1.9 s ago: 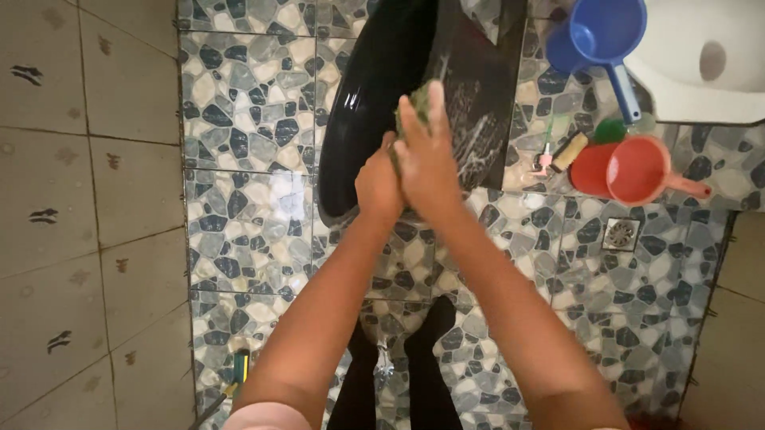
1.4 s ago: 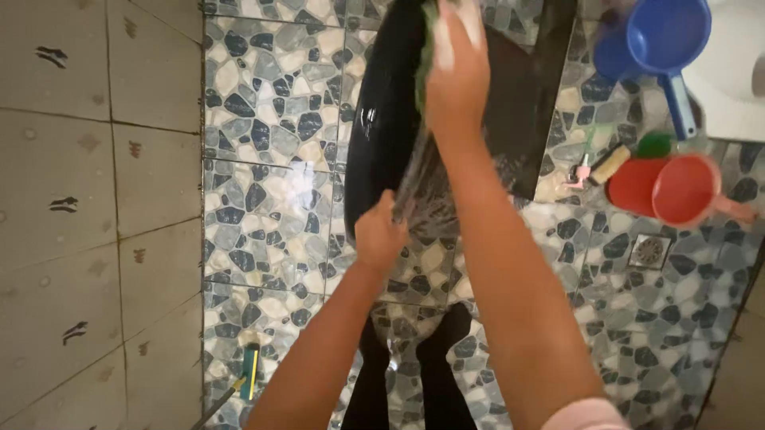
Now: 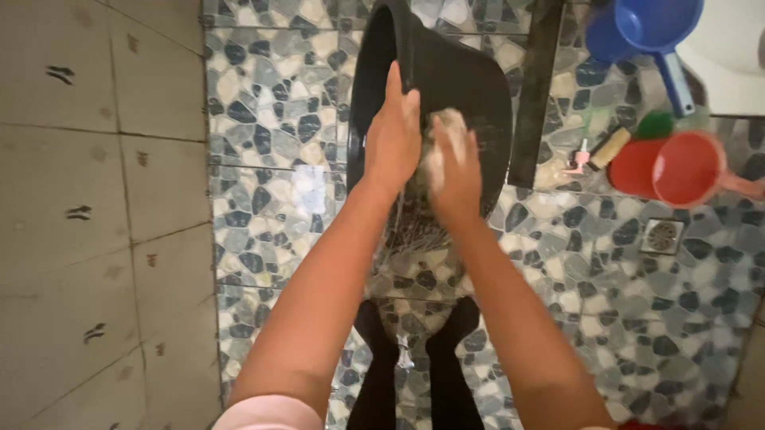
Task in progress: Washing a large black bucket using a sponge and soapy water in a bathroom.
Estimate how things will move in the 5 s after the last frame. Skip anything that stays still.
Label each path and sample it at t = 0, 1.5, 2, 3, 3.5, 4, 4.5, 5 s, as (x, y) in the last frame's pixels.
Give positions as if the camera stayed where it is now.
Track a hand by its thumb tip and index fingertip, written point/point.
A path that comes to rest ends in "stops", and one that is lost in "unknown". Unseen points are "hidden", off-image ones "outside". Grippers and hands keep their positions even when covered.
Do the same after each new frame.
large black plastic bucket: (428, 125) (417, 137) (421, 137) (404, 154) (398, 164) (394, 165) (389, 159) (399, 172)
soapy green sponge: (440, 143) (452, 198) (449, 117) (442, 95) (401, 144) (420, 149) (447, 131) (440, 114)
left hand: (422, 93)/(394, 56) (422, 127)/(396, 89) (420, 129)/(391, 92) (392, 194)/(386, 155) (395, 199)/(388, 166) (393, 211)/(383, 178) (416, 145)/(389, 110) (404, 167)/(387, 135)
right hand: (432, 154)/(443, 119) (438, 205)/(444, 175) (444, 120)/(442, 107) (439, 88)/(437, 70) (401, 141)/(403, 116) (424, 154)/(428, 128) (450, 136)/(449, 106) (438, 103)/(443, 89)

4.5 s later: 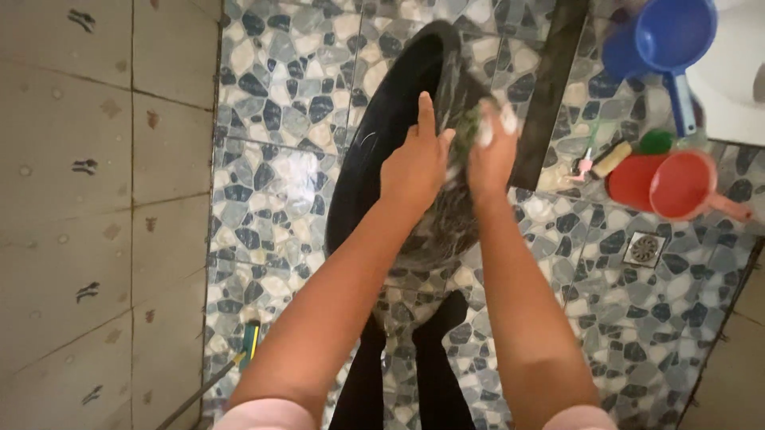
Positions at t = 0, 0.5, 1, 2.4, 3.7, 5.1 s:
large black plastic bucket: (421, 149) (428, 164) (425, 159) (416, 190) (392, 223) (406, 172)
soapy green sponge: (478, 127) (471, 109) (461, 108) (492, 164) (408, 157) (407, 179)
left hand: (450, 138)/(427, 98) (435, 159)/(420, 125) (424, 165)/(416, 128) (408, 188)/(394, 158) (373, 250)/(380, 229) (374, 163)/(364, 130)
right hand: (481, 133)/(484, 102) (471, 97)/(478, 83) (456, 106)/(456, 90) (486, 159)/(494, 150) (405, 156)/(413, 143) (404, 183)/(409, 156)

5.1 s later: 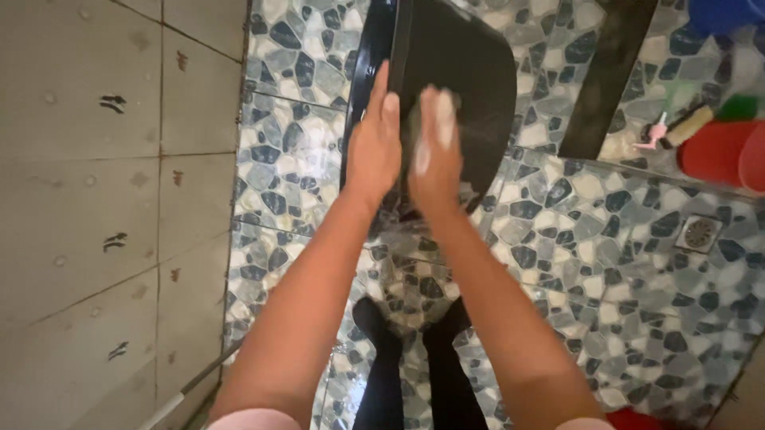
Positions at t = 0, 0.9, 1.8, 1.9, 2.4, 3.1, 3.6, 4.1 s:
large black plastic bucket: (430, 110) (413, 112) (421, 118) (418, 126) (416, 129) (408, 134) (410, 138) (400, 167)
soapy green sponge: (429, 122) (430, 39) (490, 120) (501, 115) (464, 223) (445, 150) (396, 142) (406, 111)
left hand: (394, 96)/(382, 60) (391, 118)/(381, 86) (412, 131)/(390, 91) (412, 124)/(391, 84) (405, 122)/(384, 83) (396, 171)/(375, 134) (396, 216)/(377, 183) (399, 140)/(366, 111)
right hand: (426, 127)/(433, 95) (424, 37)/(429, 11) (480, 113)/(494, 86) (500, 103)/(508, 79) (449, 217)/(464, 196) (420, 159)/(417, 122) (391, 146)/(396, 106) (403, 118)/(402, 86)

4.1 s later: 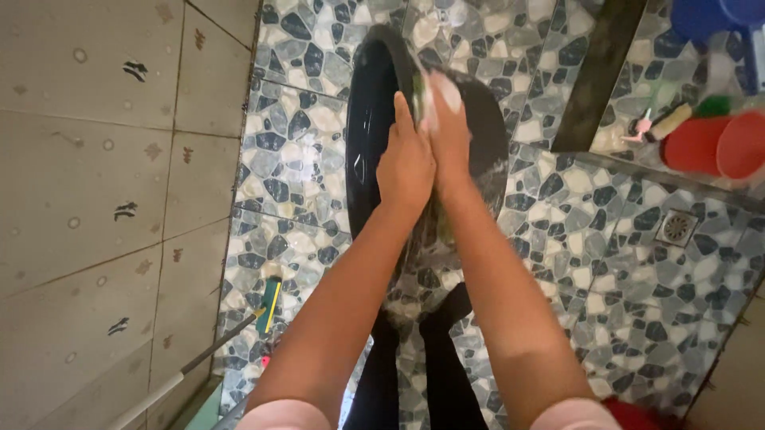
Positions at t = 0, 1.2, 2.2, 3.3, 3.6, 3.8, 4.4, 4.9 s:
large black plastic bucket: (426, 149) (422, 164) (419, 167) (417, 169) (411, 174) (416, 179) (412, 170) (405, 168)
soapy green sponge: (430, 98) (453, 128) (419, 162) (457, 166) (437, 118) (419, 125) (413, 105) (409, 164)
left hand: (427, 123)/(395, 95) (411, 159)/(390, 126) (399, 157)/(385, 124) (396, 192)/(383, 141) (393, 192)/(374, 142) (386, 189)/(369, 150) (395, 189)/(378, 162) (399, 194)/(382, 181)
right hand: (428, 105)/(428, 75) (446, 140)/(444, 122) (406, 170)/(409, 142) (440, 178)/(442, 154) (437, 119)/(437, 100) (418, 124)/(412, 105) (408, 107)/(407, 86) (411, 150)/(407, 126)

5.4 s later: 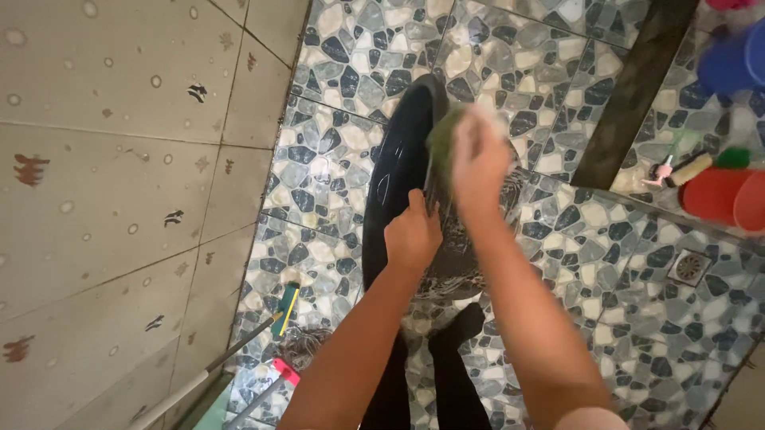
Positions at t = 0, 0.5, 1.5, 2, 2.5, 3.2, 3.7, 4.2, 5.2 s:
large black plastic bucket: (438, 191) (436, 197) (441, 202) (444, 204) (476, 139) (491, 155) (479, 153) (477, 162) (475, 165)
soapy green sponge: (453, 137) (428, 114) (505, 173) (514, 188) (520, 144) (509, 101) (516, 143) (487, 141) (491, 124)
left hand: (435, 213)/(419, 202) (434, 216)/(417, 209) (430, 212)/(414, 209) (437, 221)/(416, 207) (444, 251)/(423, 222) (477, 126)/(472, 94) (473, 139)/(462, 105) (456, 173)/(440, 136) (456, 173)/(449, 140)
right hand: (462, 125)/(463, 116) (442, 106)/(445, 84) (497, 177)/(502, 175) (516, 176)/(512, 176) (502, 160)/(513, 134) (498, 101)/(506, 70) (517, 145)/(526, 127) (488, 147)/(493, 119) (486, 124)/(490, 104)

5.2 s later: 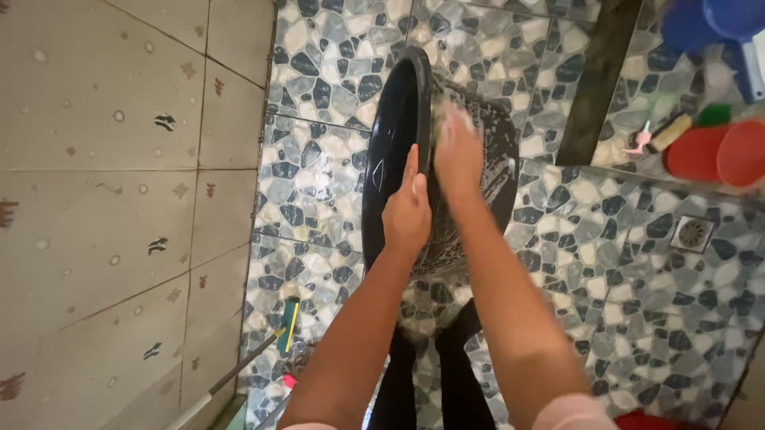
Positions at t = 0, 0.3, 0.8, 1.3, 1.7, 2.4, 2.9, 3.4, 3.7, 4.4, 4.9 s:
large black plastic bucket: (438, 165) (432, 163) (435, 171) (435, 176) (434, 184) (433, 193) (429, 237) (434, 217) (429, 177) (439, 183) (436, 200)
soapy green sponge: (449, 122) (449, 190) (461, 228) (463, 212) (461, 173) (439, 173) (435, 174) (448, 232) (486, 165) (462, 162) (431, 147)
left hand: (420, 176)/(408, 145) (418, 173)/(403, 141) (427, 179)/(406, 147) (425, 172)/(405, 140) (418, 175)/(400, 147) (412, 220)/(394, 192) (425, 338)/(406, 308) (417, 187)/(414, 182) (422, 222)/(415, 202) (430, 161)/(406, 121) (407, 179)/(397, 149)
right hand: (445, 122)/(445, 102) (455, 196)/(460, 170) (444, 248)/(448, 221) (456, 221)/(460, 194) (448, 185)/(454, 151) (432, 169)/(434, 134) (435, 181)/(431, 161) (441, 245)/(445, 214) (482, 171)/(495, 143) (459, 168)/(466, 137) (433, 148)/(429, 126)

